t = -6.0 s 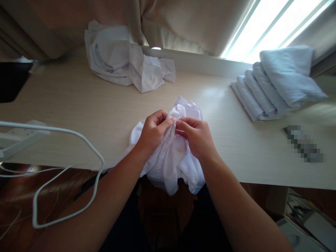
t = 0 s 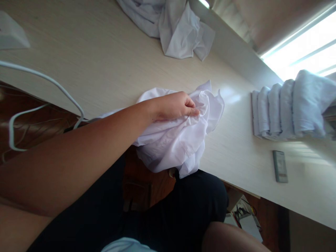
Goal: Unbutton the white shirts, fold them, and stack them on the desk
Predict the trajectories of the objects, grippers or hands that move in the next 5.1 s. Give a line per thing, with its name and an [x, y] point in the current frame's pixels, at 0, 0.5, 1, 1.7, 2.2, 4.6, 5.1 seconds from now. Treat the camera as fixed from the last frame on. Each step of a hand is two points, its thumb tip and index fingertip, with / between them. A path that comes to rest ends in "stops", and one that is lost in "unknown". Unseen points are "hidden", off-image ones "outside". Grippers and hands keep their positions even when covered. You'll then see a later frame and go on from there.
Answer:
white button-up shirt: [178, 133] [178, 132] [182, 126] [190, 126] [187, 124] hidden hidden
left hand: [198, 116]/[193, 112] [202, 116]/[191, 116] [207, 103]/[200, 112] [204, 106]/[202, 101] [199, 108]/[202, 102] unknown

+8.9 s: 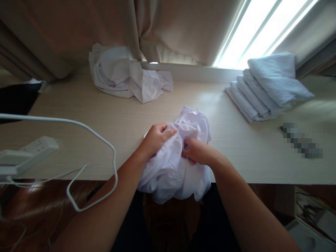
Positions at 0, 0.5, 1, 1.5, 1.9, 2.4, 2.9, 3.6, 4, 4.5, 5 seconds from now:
left hand: [178, 130]/[178, 133] [175, 126]/[173, 132] [177, 129]/[174, 135] [176, 131]/[170, 137] [179, 130]/[175, 136] [178, 129]/[174, 136] [176, 129]/[176, 135] [174, 127]/[173, 137] [174, 127]/[174, 136] [175, 130]/[176, 139] [177, 133]/[172, 143]
right hand: [183, 153]/[185, 156] [182, 132]/[186, 139] [183, 128]/[184, 131] [183, 128]/[185, 133] [184, 128]/[186, 134] [183, 129]/[182, 133] [176, 137]/[176, 131] [177, 136]/[177, 133] [179, 134]/[177, 132] [178, 138]/[176, 135] [179, 137]/[176, 136]

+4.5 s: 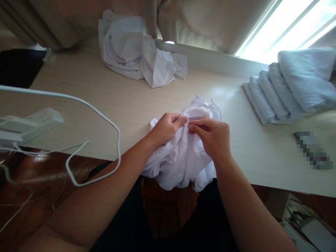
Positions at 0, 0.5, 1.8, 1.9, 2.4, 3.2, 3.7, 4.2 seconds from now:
left hand: [190, 117]/[188, 128] [192, 121]/[183, 132] [193, 127]/[190, 133] [193, 129]/[191, 133] [193, 120]/[195, 122] [187, 120]/[185, 127] [184, 120]/[184, 128] [184, 122]/[179, 130]

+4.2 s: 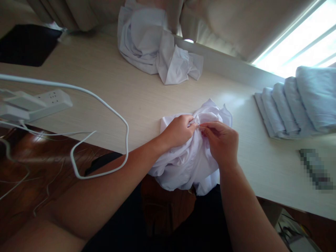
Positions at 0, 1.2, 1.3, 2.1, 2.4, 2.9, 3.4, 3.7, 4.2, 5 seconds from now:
left hand: [200, 123]/[194, 130] [195, 123]/[191, 131] [196, 123]/[192, 131] [202, 117]/[190, 130] [202, 119]/[191, 132] [202, 119]/[188, 130] [202, 120]/[190, 133] [201, 120]/[189, 133] [196, 126]/[189, 134] [208, 124]/[203, 135]
right hand: [204, 128]/[200, 127] [198, 131]/[197, 128] [199, 131]/[197, 128] [200, 130]/[199, 127] [201, 131]/[199, 127] [202, 131]/[200, 127] [201, 130]/[199, 127] [201, 130]/[198, 127] [200, 130]/[198, 128] [209, 131]/[209, 128]

